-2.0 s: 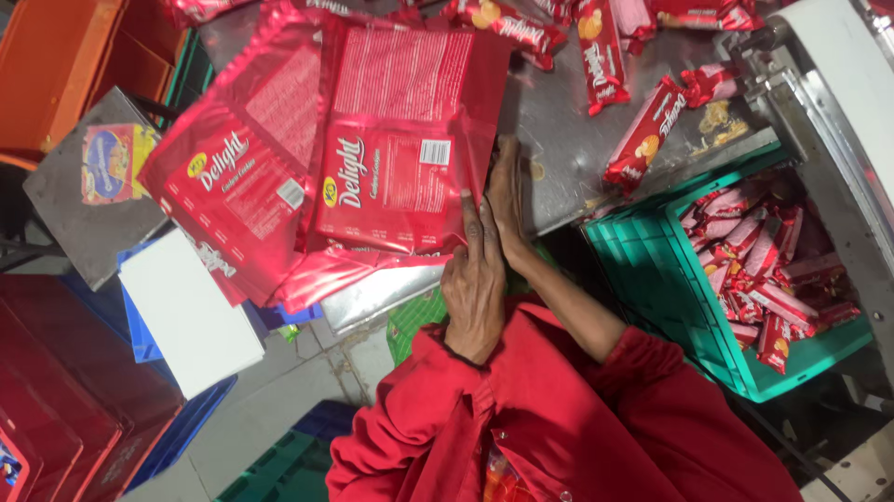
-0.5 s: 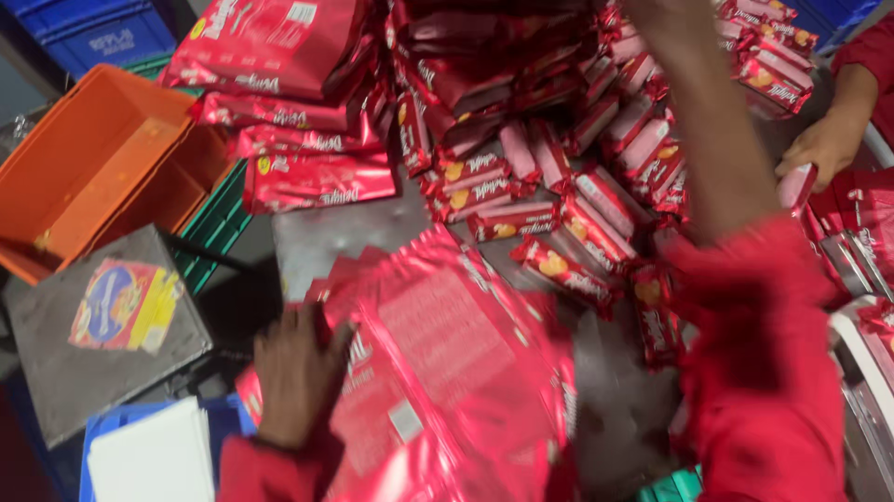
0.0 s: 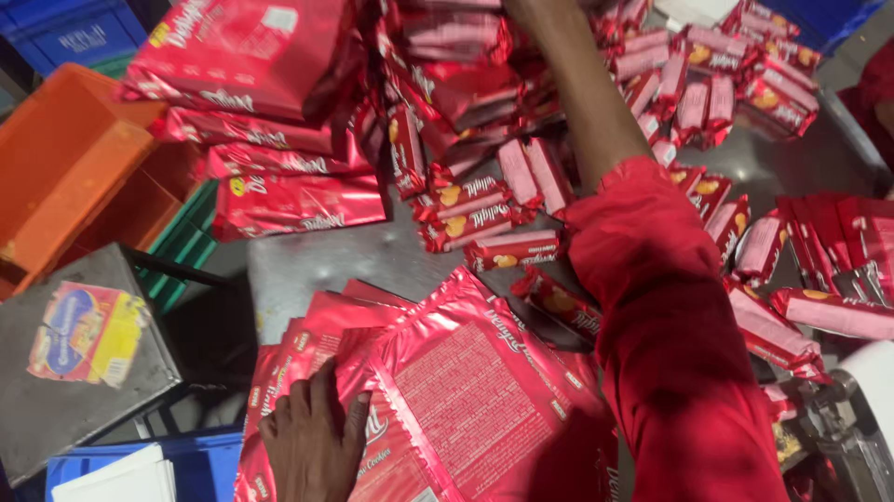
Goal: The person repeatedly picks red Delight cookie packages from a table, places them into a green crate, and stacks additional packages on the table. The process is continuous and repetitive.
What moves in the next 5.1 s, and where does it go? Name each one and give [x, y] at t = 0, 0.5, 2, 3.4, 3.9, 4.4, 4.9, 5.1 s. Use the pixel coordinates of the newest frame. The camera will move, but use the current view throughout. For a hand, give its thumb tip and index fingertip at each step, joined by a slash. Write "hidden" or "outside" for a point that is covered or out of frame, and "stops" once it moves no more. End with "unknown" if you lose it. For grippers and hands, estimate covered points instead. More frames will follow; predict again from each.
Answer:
large red Delight pouch: [447, 411] [407, 441] [455, 455] [425, 438] [439, 455] [420, 417] [418, 435] [440, 443]
small red cookie pack: [556, 304] [556, 304] [556, 304] [598, 340] [549, 278] [580, 291] [640, 334] [547, 476]
small red cookie pack: hidden hidden hidden [636, 325] [653, 343] [697, 358] [713, 463] outside
left hand: [365, 398]/[325, 360] outside/[417, 480] outside [427, 467]/[426, 458] [432, 477]/[441, 463] [437, 497]/[437, 472] [412, 471]/[430, 455] [467, 484]/[475, 463]
right hand: [490, 52]/[495, 5] [677, 266]/[687, 202] [489, 456]/[478, 435] [604, 365]/[629, 326] [572, 304]/[578, 269] [593, 327]/[616, 295] [650, 394]/[664, 362] outside/[576, 485]

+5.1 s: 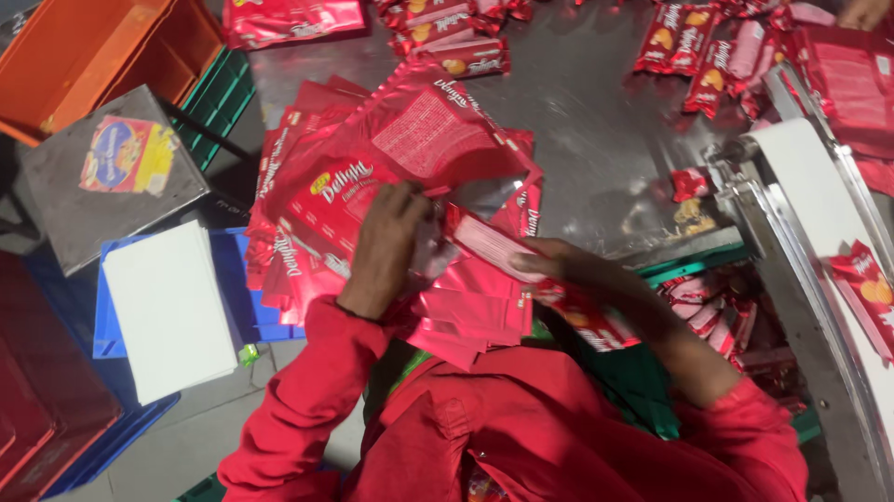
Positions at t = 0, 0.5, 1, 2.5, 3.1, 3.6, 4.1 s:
large red Delight pouch: [391, 167] [413, 184] [396, 168] [427, 189] [408, 167] [406, 161] [413, 159]
small red cookie pack: [587, 314] [509, 292] [512, 294] hidden hidden hidden hidden
small red cookie pack: [468, 59] [468, 59] [468, 59] [437, 49] [544, 122] [506, 228] hidden
small red cookie pack: hidden hidden hidden [428, 10] [539, 86] [557, 96] [557, 96]
left hand: [421, 226]/[427, 210] [475, 304]/[472, 278] [385, 288]/[383, 249] [391, 312]/[406, 292] [380, 283]/[379, 246] [357, 240]/[375, 167] [358, 240]/[370, 182]
right hand: [528, 258]/[518, 260] [489, 213]/[472, 224] [473, 212]/[459, 241] [432, 37]/[425, 29] [542, 129]/[545, 103] [508, 260]/[516, 214] [519, 134]/[512, 127]

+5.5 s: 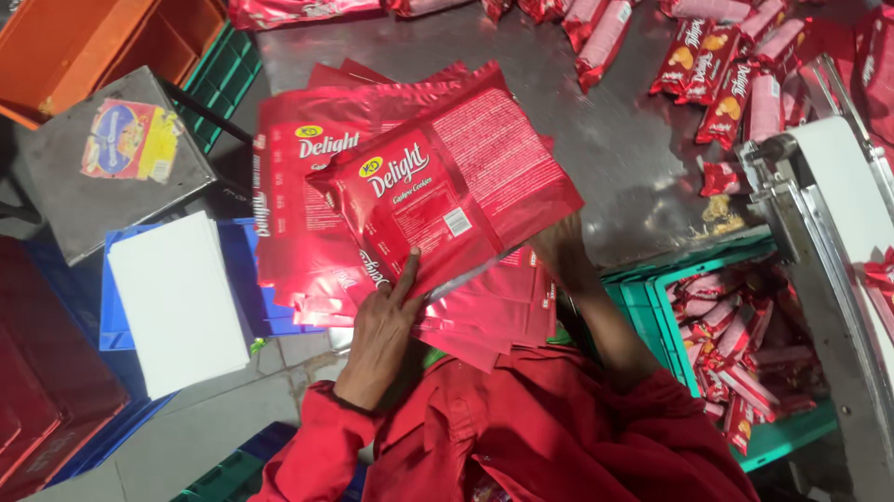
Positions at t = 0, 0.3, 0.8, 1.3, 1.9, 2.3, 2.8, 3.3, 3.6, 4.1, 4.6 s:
large red Delight pouch: [444, 188] [439, 184] [437, 203] [442, 196] [434, 171] [442, 170] [432, 167] [438, 179] [436, 191] [444, 179] [452, 171]
small red cookie pack: [605, 38] [605, 38] outside [572, 82] [637, 138] [443, 264] hidden hidden hidden hidden hidden
small red cookie pack: hidden hidden outside [640, 122] [659, 124] [425, 277] hidden hidden hidden hidden hidden
small red cookie pack: hidden hidden outside outside outside outside outside outside [542, 3] [632, 87] [477, 364]
small red cookie pack: hidden hidden outside outside outside outside outside outside outside [577, 97] [464, 298]
left hand: [411, 310]/[416, 291] [399, 318]/[420, 285] [391, 326]/[413, 306] [395, 326]/[405, 302] [402, 284]/[409, 223] [390, 275]/[409, 231] [425, 269]/[439, 221] [409, 332]/[436, 288] [416, 336]/[443, 305] [418, 328]/[443, 283] [392, 292]/[420, 246]
right hand: [510, 213]/[518, 185] [522, 255]/[513, 231] [555, 14]/outside [549, 107]/[583, 72] [606, 173]/[649, 102] [460, 281]/[444, 254] [468, 250]/[454, 227] [560, 232]/[523, 210] outside [576, 135]/[578, 69] [509, 353]/[469, 347]

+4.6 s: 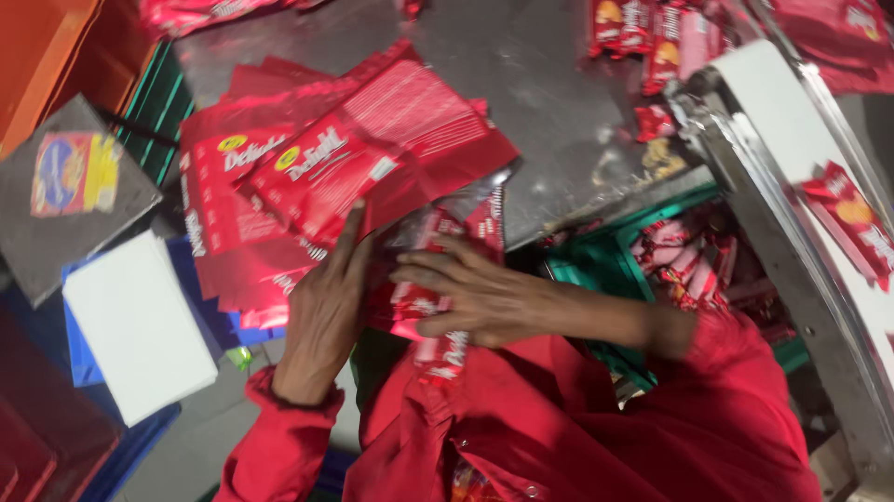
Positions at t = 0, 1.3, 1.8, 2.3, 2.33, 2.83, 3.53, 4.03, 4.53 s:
large red Delight pouch: [374, 151] [340, 166] [331, 88] [324, 33] [325, 32] [332, 44] stops
large red Delight pouch: [244, 181] [244, 181] [244, 181] [244, 181] [244, 181] [351, 188] [348, 190] [369, 192] [372, 196]
left hand: [343, 283]/[364, 233] [419, 249]/[425, 237] [377, 243]/[338, 193] [412, 265]/[389, 227] [406, 264]/[388, 227] [375, 259]/[391, 228] [346, 206]/[354, 203] [395, 293]/[391, 260] [347, 324]/[354, 289]
right hand: [470, 325]/[429, 325] [450, 234]/[457, 180] [432, 131]/[438, 39] [337, 102]/[309, 63] [344, 104]/[322, 62] [641, 184]/[657, 159] [554, 131]/[557, 107] [433, 216]/[417, 204] unknown

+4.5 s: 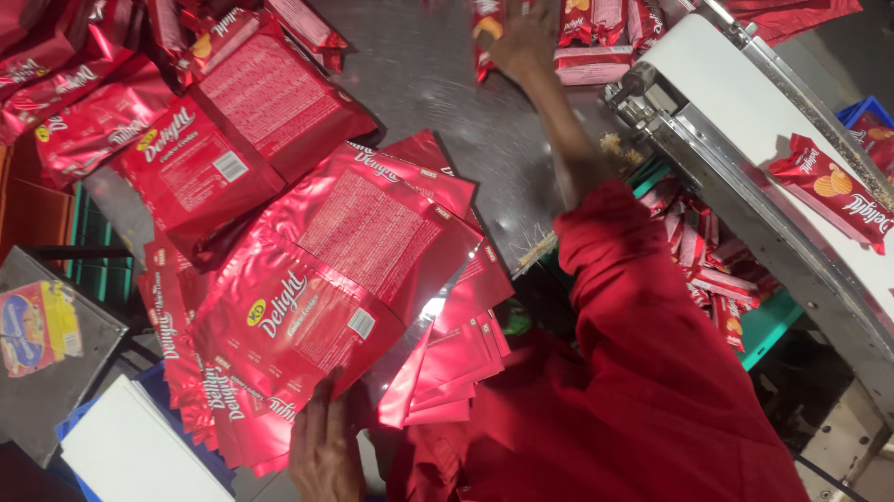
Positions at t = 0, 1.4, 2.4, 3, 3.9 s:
large red Delight pouch: [335, 272] [330, 274] [317, 286] [318, 295] [311, 349]
small red cookie pack: hidden [460, 92] [483, 75] [485, 90] [512, 134]
small red cookie pack: hidden [596, 150] [583, 85] [577, 87] [567, 112]
left hand: [347, 413]/[344, 377] [346, 366]/[340, 344] [356, 377]/[353, 346] [329, 404]/[324, 379] [336, 383]/[319, 326]

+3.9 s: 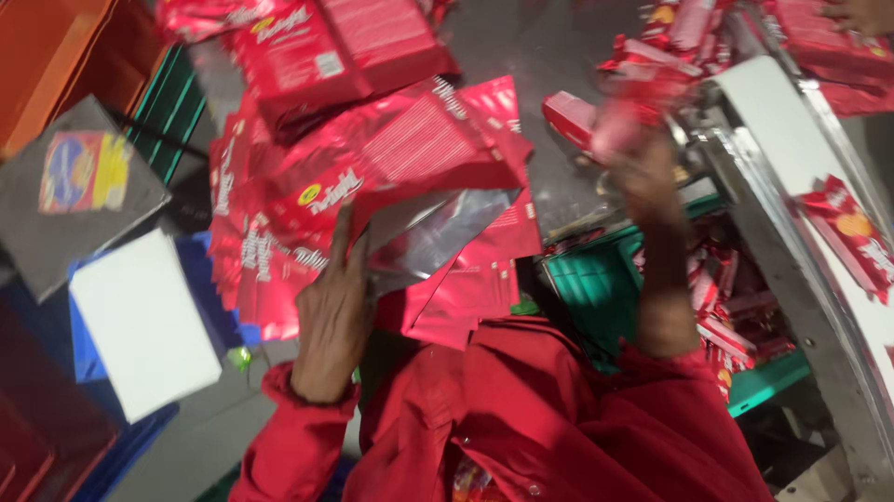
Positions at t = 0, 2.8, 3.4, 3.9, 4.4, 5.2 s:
large red Delight pouch: [391, 174] [393, 171] [368, 166] [389, 164] [405, 162] [399, 157]
small red cookie pack: hidden [489, 41] outside hidden hidden hidden
small red cookie pack: hidden [847, 243] [847, 243] [764, 147] [689, 62] hidden
left hand: [355, 288]/[359, 229] [365, 288]/[381, 254] [349, 285]/[359, 245] [346, 272]/[354, 222] [359, 253]/[364, 189] [362, 255]/[370, 182]
right hand: [589, 153]/[608, 111] [490, 46]/[491, 48] [400, 33]/[384, 16] unknown

